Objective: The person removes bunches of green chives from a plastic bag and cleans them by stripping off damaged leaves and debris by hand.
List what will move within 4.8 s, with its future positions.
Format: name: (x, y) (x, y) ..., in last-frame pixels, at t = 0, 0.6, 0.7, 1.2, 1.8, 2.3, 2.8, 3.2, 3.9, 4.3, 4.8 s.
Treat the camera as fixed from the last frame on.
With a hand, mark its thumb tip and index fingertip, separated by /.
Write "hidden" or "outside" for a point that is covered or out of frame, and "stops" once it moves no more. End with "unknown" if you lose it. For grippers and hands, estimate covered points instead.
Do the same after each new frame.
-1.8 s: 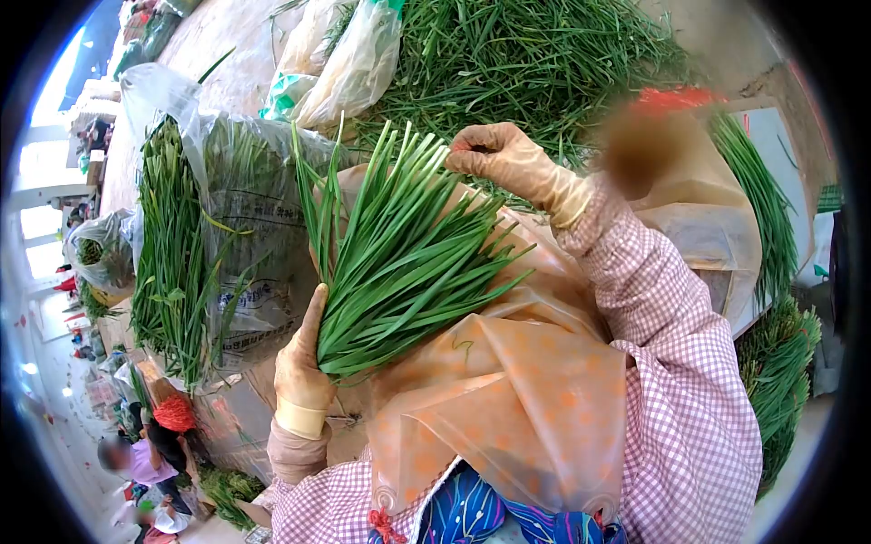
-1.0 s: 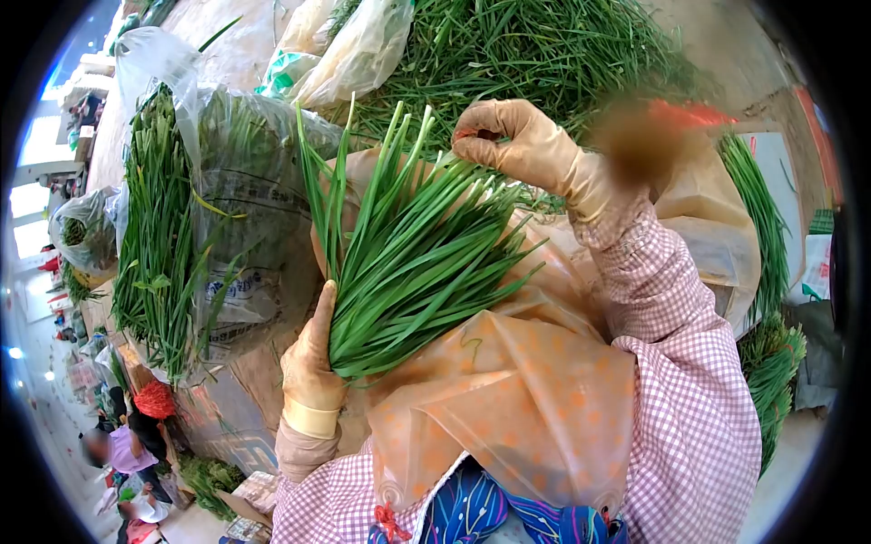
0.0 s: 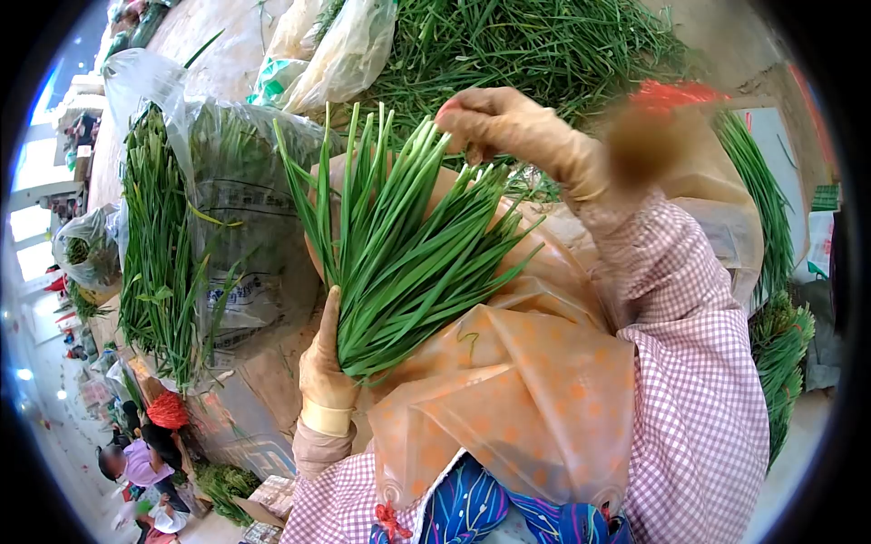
bunch of green chives: (401, 258) (376, 193) (393, 127) (432, 259) (434, 271) (478, 271) (472, 271) (475, 274) (471, 280) (464, 281) (439, 283)
left hand: (374, 344)/(332, 289) (272, 169)/(309, 94) (276, 76)/outside (350, 347)/(332, 297) (359, 282)/(303, 140) (474, 266)/(493, 211) (470, 264)/(486, 208) (464, 263)/(490, 208) (449, 259)/(458, 200) (436, 264)/(449, 210) (445, 265)/(451, 191)
right hand: (436, 123)/(437, 129) (628, 87)/(561, 92) (579, 221)/(531, 251) (486, 152)/(431, 168) (485, 121)/(413, 147) (621, 55)/(533, 57) (515, 166)/(518, 170) (589, 75)/(555, 70) (626, 164)/(552, 150) (630, 153)/(564, 141) (530, 193)/(479, 160)

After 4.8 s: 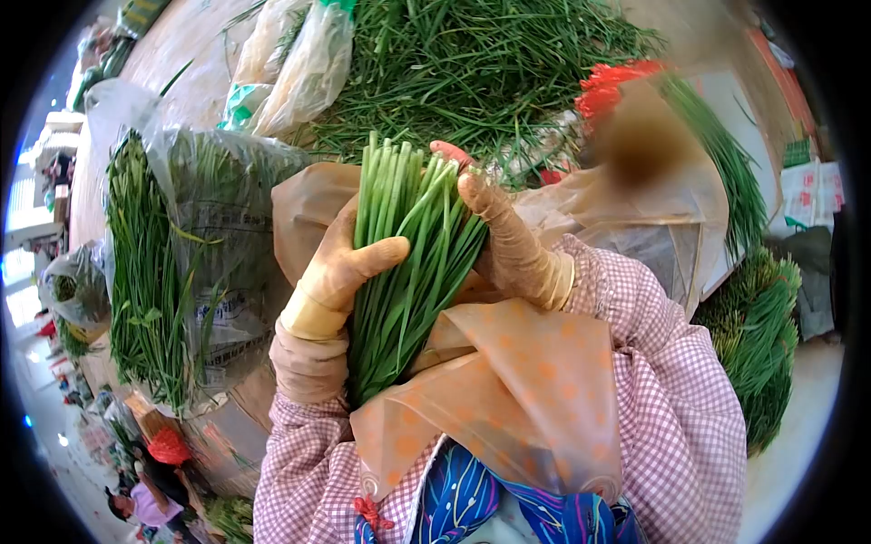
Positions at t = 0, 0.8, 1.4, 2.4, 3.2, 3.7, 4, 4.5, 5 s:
bunch of green chives: (406, 265) (501, 143) (512, 132) (513, 149) (520, 147) (523, 136) (518, 133) (524, 164) (550, 137)
yellowed chive leaf: hidden (526, 268) (456, 216) (387, 119) (392, 39) hidden hidden hidden hidden
left hand: (405, 243)/(409, 183) (361, 244)/(396, 195) (362, 264)/(352, 249) (370, 180)/(397, 154) (372, 105)/(344, 58) (407, 219)/(425, 239) (522, 208)/(506, 216) (399, 39)/(477, 58) (280, 93)/(283, 80)
right hand: (475, 171)/(432, 153) outside (634, 27)/(624, 20) (593, 46)/(608, 23) (576, 47)/(584, 22) (663, 45)/(653, 31) (638, 37)/(641, 22) (532, 74)/(541, 46) (703, 52)/(691, 38)

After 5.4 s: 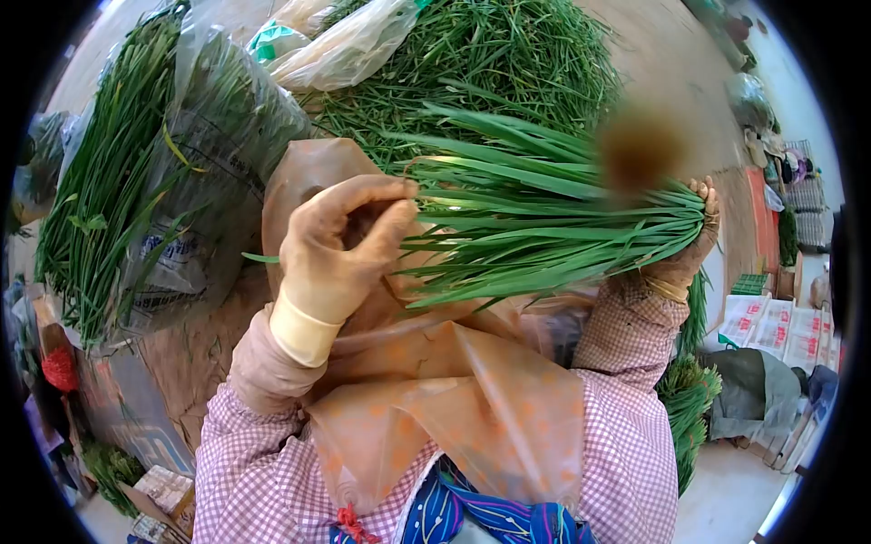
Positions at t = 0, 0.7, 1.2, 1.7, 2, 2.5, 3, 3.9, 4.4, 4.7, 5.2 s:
bunch of green chives: (551, 211) (548, 215) (545, 218) (546, 218) (544, 221) (547, 155) (426, 110) (211, 171) (295, 194) (305, 187) (297, 189)
left hand: (403, 206)/(403, 197) (451, 238)/(449, 217) (442, 211)/(444, 214) (280, 197)/(293, 171) (483, 224)/(439, 201) (337, 111)/(338, 93) (414, 246)/(495, 225) (329, 336)/(329, 225) (305, 360)/(361, 277) (329, 359)/(364, 288) (340, 357)/(354, 311)
right hand: (710, 196)/(705, 183) (693, 185)/(688, 177) (695, 185)/(689, 177) (709, 196)/(705, 190) (708, 193)/(705, 192) (698, 188)/(694, 185) (412, 374)/(389, 353) (346, 322)/(317, 207) (323, 334)/(308, 277) (325, 334)/(313, 275) (380, 352)/(380, 320)

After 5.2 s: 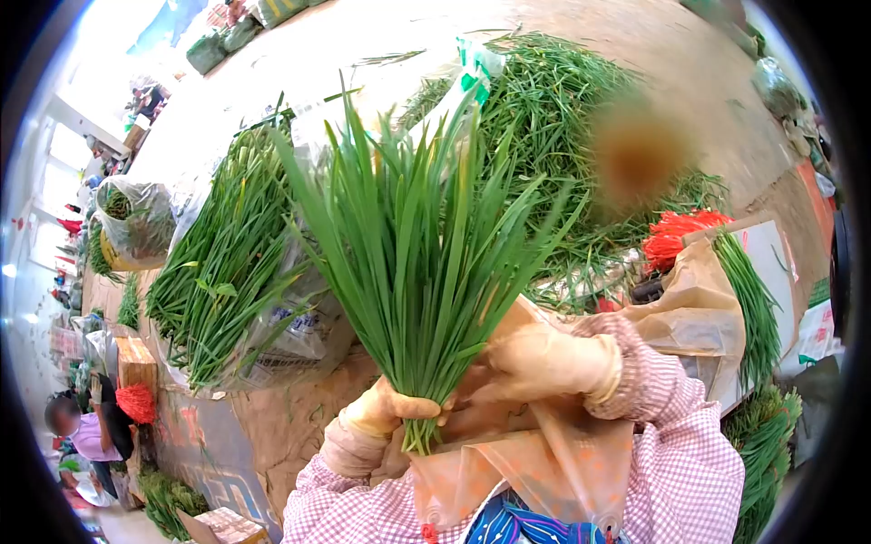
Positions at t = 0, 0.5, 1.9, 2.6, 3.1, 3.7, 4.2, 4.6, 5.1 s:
bunch of green chives: (415, 279) (408, 279) (417, 294) (415, 292) (418, 293) (416, 291) (416, 293) (411, 295) (429, 294)
left hand: (449, 404)/(461, 371) (420, 416)/(444, 366) (407, 411)/(420, 388) (406, 410)/(421, 392) (406, 410)/(416, 397) (409, 408)/(417, 397) (405, 410)/(423, 390) (402, 410)/(419, 392) (414, 406)/(437, 379)
right hand: (481, 400)/(482, 378) (497, 267)/(497, 254) (503, 234)/(508, 243) (484, 239)/(478, 237) (547, 193)/(543, 199) (509, 207)/(514, 203) (514, 236)/(509, 224) (479, 245)/(476, 246) (520, 220)/(515, 206)

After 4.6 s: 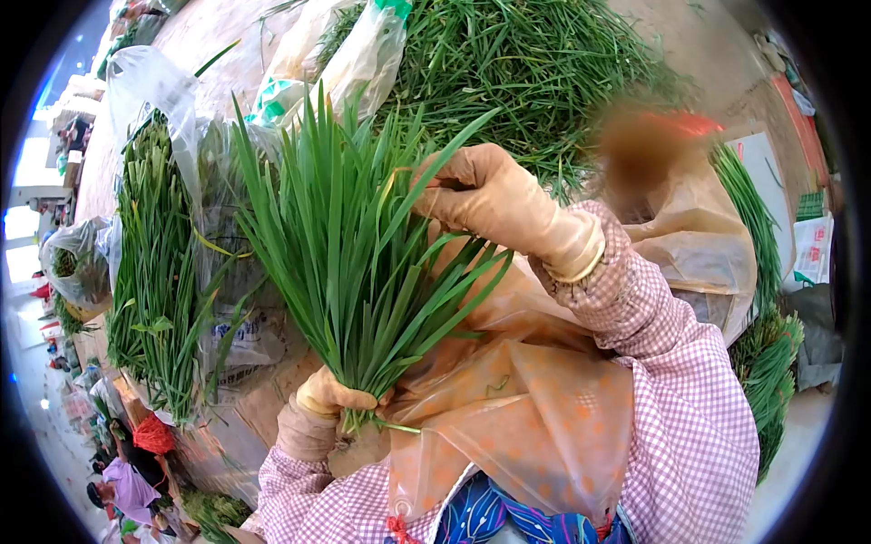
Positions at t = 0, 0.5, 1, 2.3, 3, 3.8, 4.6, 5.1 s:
bunch of green chives: (354, 265) (371, 263) (372, 263) (378, 277) (372, 266) stops
left hand: (376, 401)/(390, 375) (385, 401)/(404, 362) (396, 407)/(414, 341) (396, 404)/(406, 343) (389, 402)/(401, 337) (386, 406)/(402, 342) (393, 403)/(405, 339) (390, 404)/(401, 334)
right hand: (410, 202)/(408, 201) (458, 162)/(450, 139) (499, 105)/(499, 104) (415, 316)/(406, 300) (380, 233)/(376, 197) (399, 240)/(418, 239) (389, 268)/(380, 240) (389, 267)/(380, 249)

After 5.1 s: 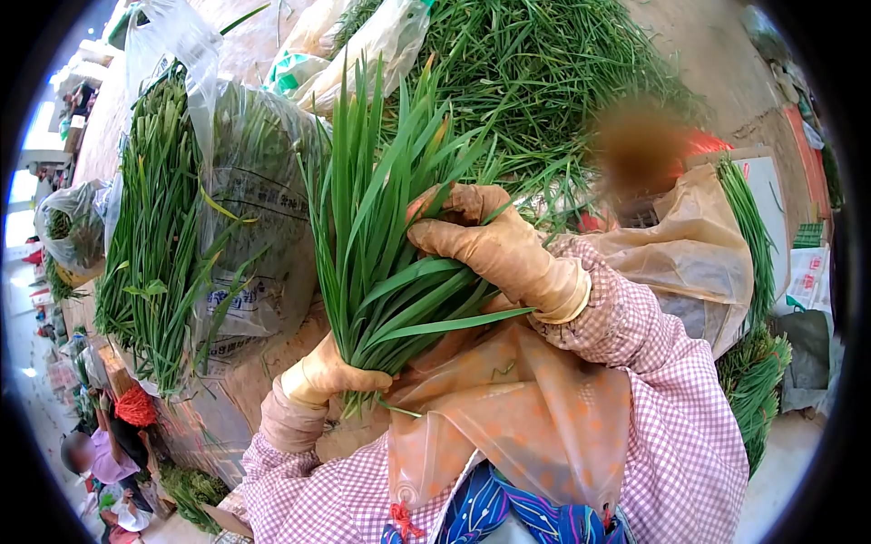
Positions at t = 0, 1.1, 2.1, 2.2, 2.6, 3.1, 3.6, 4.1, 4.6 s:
bunch of green chives: (381, 248) (409, 241) (413, 243) (407, 244) (400, 244) (404, 248) (388, 239) stops
left hand: (389, 384)/(405, 313) (385, 381)/(403, 325) (375, 389)/(399, 325) (373, 387)/(397, 327) (374, 377)/(391, 331) (376, 386)/(400, 339) (377, 380)/(396, 336) (370, 386)/(390, 341) (370, 391)/(389, 347)
right hand: (411, 237)/(402, 220) (575, 87)/(577, 93) (583, 68)/(577, 75) (608, 73)/(599, 74) (554, 59)/(518, 68) (476, 113)/(489, 106) (552, 84)/(521, 101) (535, 59)/(536, 67) (499, 157)/(498, 168)

